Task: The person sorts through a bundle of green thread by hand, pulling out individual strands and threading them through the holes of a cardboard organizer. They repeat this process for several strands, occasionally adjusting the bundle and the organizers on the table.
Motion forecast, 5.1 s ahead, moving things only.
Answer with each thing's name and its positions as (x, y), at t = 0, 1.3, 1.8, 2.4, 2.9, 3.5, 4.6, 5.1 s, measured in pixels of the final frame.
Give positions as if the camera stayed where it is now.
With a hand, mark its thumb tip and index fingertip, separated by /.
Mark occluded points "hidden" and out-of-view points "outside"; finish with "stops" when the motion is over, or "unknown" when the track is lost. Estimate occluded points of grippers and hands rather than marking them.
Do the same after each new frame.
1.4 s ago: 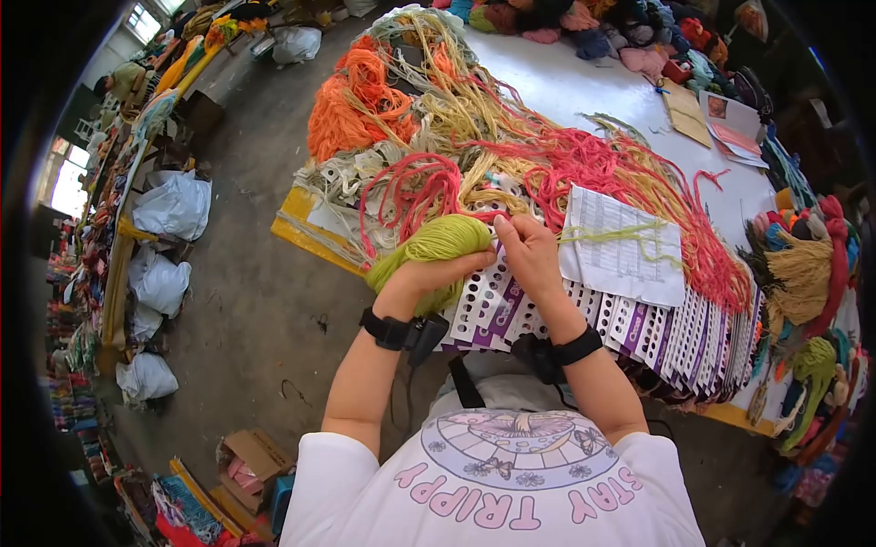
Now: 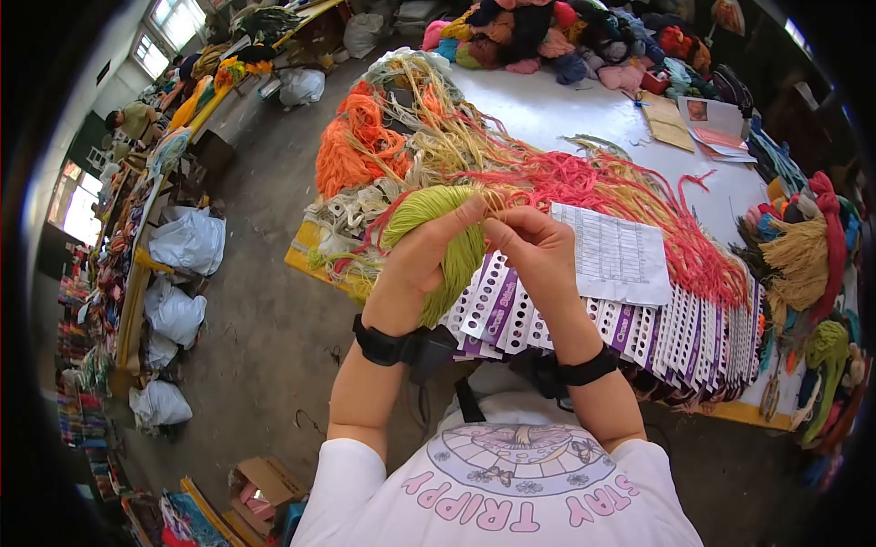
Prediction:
green thread bundle: (427, 226) (425, 265) (428, 267) (431, 255) (450, 245) (442, 244) (440, 212) (451, 214)
white and purple organizer card: hidden (497, 311) (501, 302) (496, 291) (500, 285) (499, 289) (510, 290) (510, 290)
green thread strand: (489, 213) (600, 267) (602, 261) (602, 257) (602, 256) (604, 262) hidden hidden
left hand: (474, 198)/(497, 196) (505, 251)/(511, 250) (492, 260)/(496, 268) (479, 243)/(484, 247) (498, 237)/(501, 245) (472, 223)/(486, 224) (477, 183)/(510, 193) (492, 179)/(520, 194)
right hand: (496, 220)/(494, 220) (503, 253)/(501, 247) (516, 241)/(520, 243) (520, 243)/(523, 244) (519, 243)/(522, 241) (514, 245)/(520, 246) (501, 210)/(493, 211) (545, 203)/(527, 205)

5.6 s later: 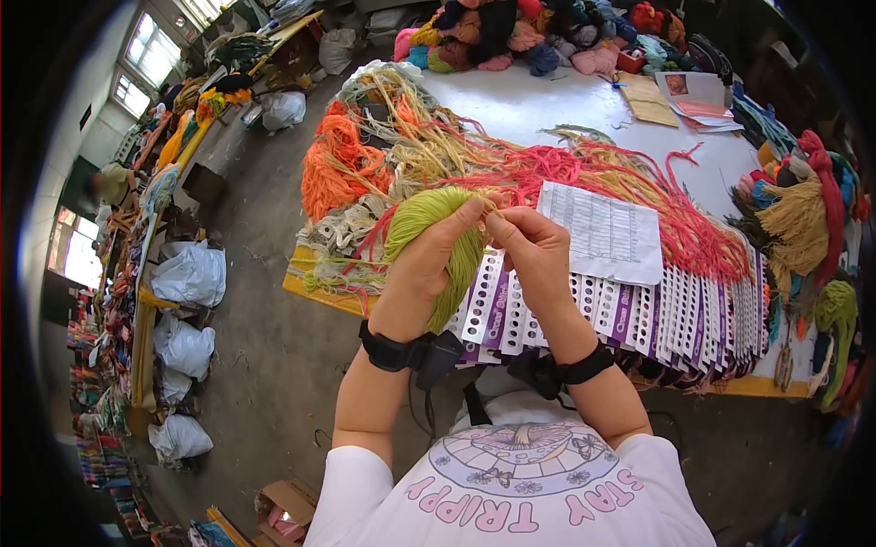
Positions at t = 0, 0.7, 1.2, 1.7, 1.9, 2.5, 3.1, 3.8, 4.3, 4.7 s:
green thread bundle: (427, 226) (386, 253) (434, 262) (440, 264) (439, 259) (436, 261) (434, 264) stops
green thread strand: (493, 209) (537, 250) (611, 254) (607, 254) (608, 254) (605, 256) (608, 261) (610, 269) stops
left hand: (477, 201)/(493, 198) (420, 226)/(434, 219) (508, 245)/(508, 252) (518, 257)/(523, 262) (509, 246)/(510, 255) (503, 240)/(509, 247) (510, 254)/(516, 255) (515, 257)/(520, 258) stops
right hand: (494, 219)/(489, 222) (645, 219)/(635, 210) (532, 250)/(532, 243) (521, 262)/(516, 247) (523, 263)/(524, 251) (514, 263)/(513, 253) (532, 241)/(515, 245) (539, 239)/(502, 240) (532, 255)/(530, 255) (537, 254)/(539, 254)

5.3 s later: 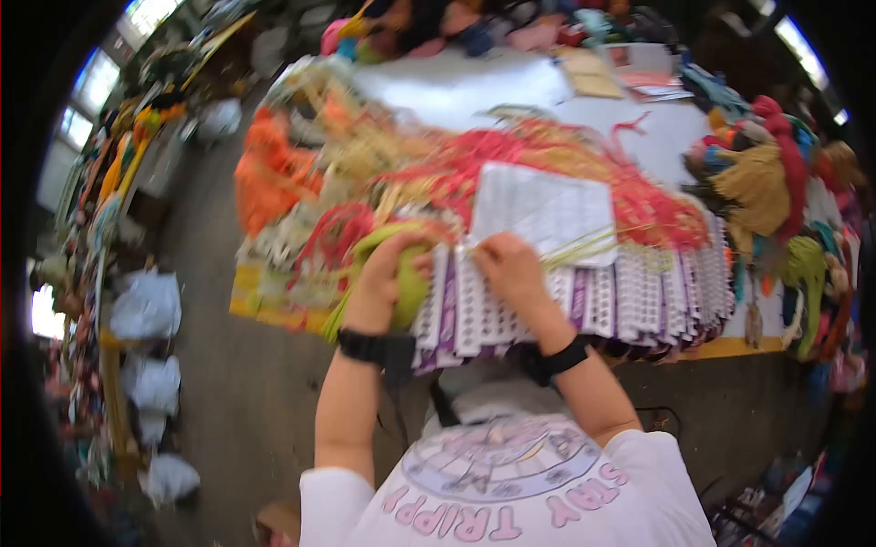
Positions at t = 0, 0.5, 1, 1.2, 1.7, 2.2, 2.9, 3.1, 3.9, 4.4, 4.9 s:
green thread bundle: (383, 260) (415, 245) (403, 207) (397, 189) (380, 134) (423, 154) (416, 218) (405, 214) (401, 211) (396, 208) (394, 207)
printed white paper sheet: (545, 215) (545, 215) (545, 215) (538, 214) (521, 214) (610, 182) stops

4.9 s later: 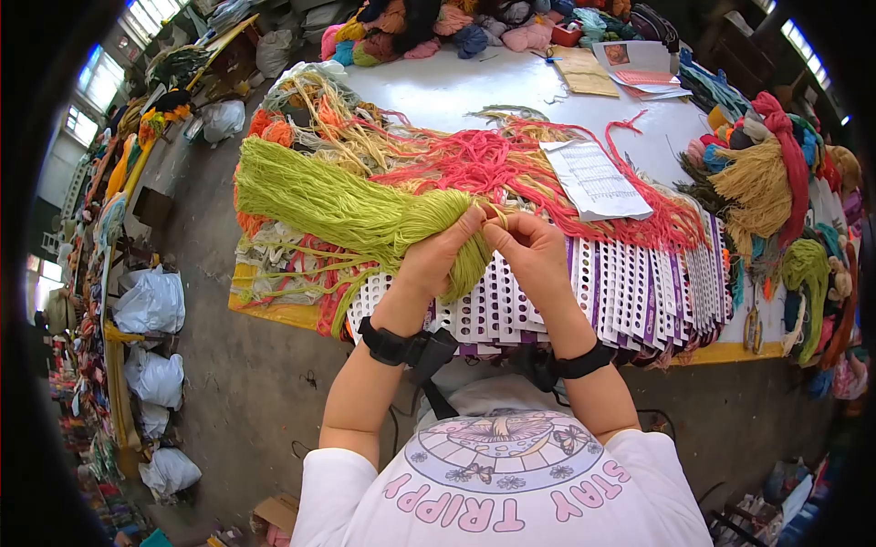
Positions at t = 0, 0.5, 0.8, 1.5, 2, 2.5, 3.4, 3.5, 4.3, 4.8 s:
green thread bundle: (367, 212) (318, 204) (351, 222) (345, 221) (346, 220) (347, 217) (360, 208) stops
green thread strand: (493, 215) (573, 259) (565, 251) (575, 253) (577, 253) (575, 247) hidden hidden hidden hidden
left hand: (472, 207)/(489, 210) (264, 198)/(283, 198) (473, 235)/(478, 238) (456, 241)/(461, 245) (465, 237)/(465, 246) (462, 239)/(471, 242) (450, 196)/(484, 205) (448, 195)/(480, 205) (459, 203)/(491, 209) (448, 206)/(473, 215)
right hand: (493, 227)/(491, 223) (775, 232)/(770, 220) (481, 235)/(470, 228) (483, 239)/(485, 237) (478, 244)/(480, 237) (481, 232)/(490, 244) (470, 221)/(462, 218) (486, 218)/(476, 214) (480, 225)/(474, 226) (474, 223)/(469, 227)

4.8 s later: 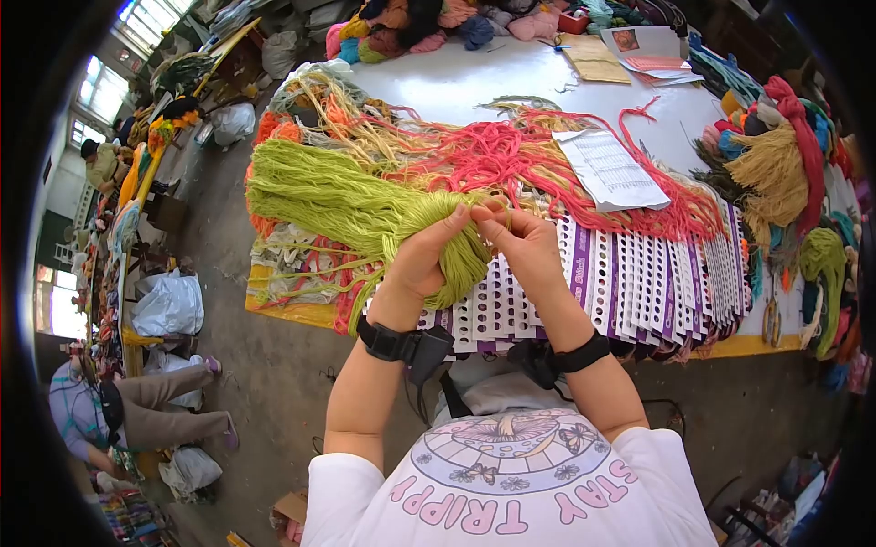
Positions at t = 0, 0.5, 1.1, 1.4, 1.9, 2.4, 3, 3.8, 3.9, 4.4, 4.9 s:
green thread bundle: (370, 212) (336, 210) (354, 211) (249, 180) (361, 229) (357, 236) (362, 232) (364, 223) (363, 223) (369, 210) (372, 202)
green thread strand: (485, 209) (590, 258) (594, 245) (607, 228) (568, 212) (566, 212) (586, 227) (596, 229) (594, 230) (602, 230) (594, 232)
left hand: (459, 202)/(485, 210) (240, 209)/(251, 211) (301, 169)/(316, 144) (110, 170)/(143, 108) (502, 219)/(508, 223) (489, 233)/(484, 236) (488, 235)/(490, 234) (460, 222)/(463, 225) (456, 224)/(458, 228) (469, 224)/(474, 220) (384, 173)/(387, 177)
right hand: (487, 219)/(482, 223) (783, 263)/(783, 255) (712, 206)/(701, 207) (841, 268)/(842, 260) (516, 205)/(498, 217) (509, 226)/(510, 228) (507, 234)/(509, 229) (508, 241)/(510, 234) (508, 241)/(510, 234) (509, 240)/(512, 236) (505, 235)/(517, 226)

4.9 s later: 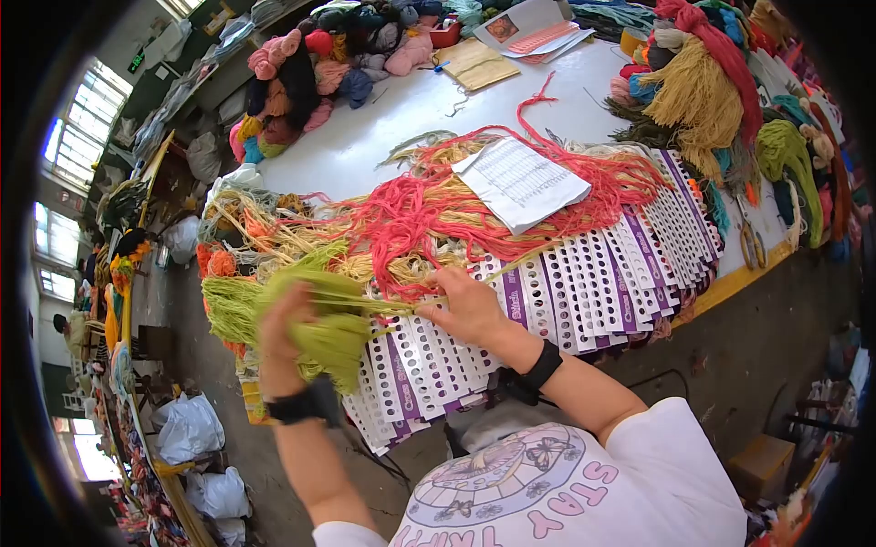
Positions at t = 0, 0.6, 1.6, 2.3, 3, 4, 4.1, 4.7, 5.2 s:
green thread bundle: (301, 317) (311, 324) (309, 339) (309, 340) (279, 339) (318, 346) (320, 342) (320, 335) (309, 341)
green thread strand: hidden hidden (410, 299) (417, 294) (524, 307) (548, 275) (548, 273) (546, 271) (534, 264)
left hand: (300, 288)/(306, 288) (398, 296)/(420, 282) (392, 296)/(413, 285) (394, 297)/(406, 289) (189, 342)/(187, 321) (419, 299)/(421, 304) (425, 300)/(425, 305) (421, 296)/(427, 295) (386, 291)/(397, 291)
right hand: (426, 303)/(436, 288) (411, 307)/(409, 306) (421, 303)/(415, 302) (434, 292)/(431, 294) (692, 175)/(693, 179) (440, 291)/(441, 287) (442, 289)/(445, 286) (437, 292)/(439, 284) (437, 293)/(445, 290)

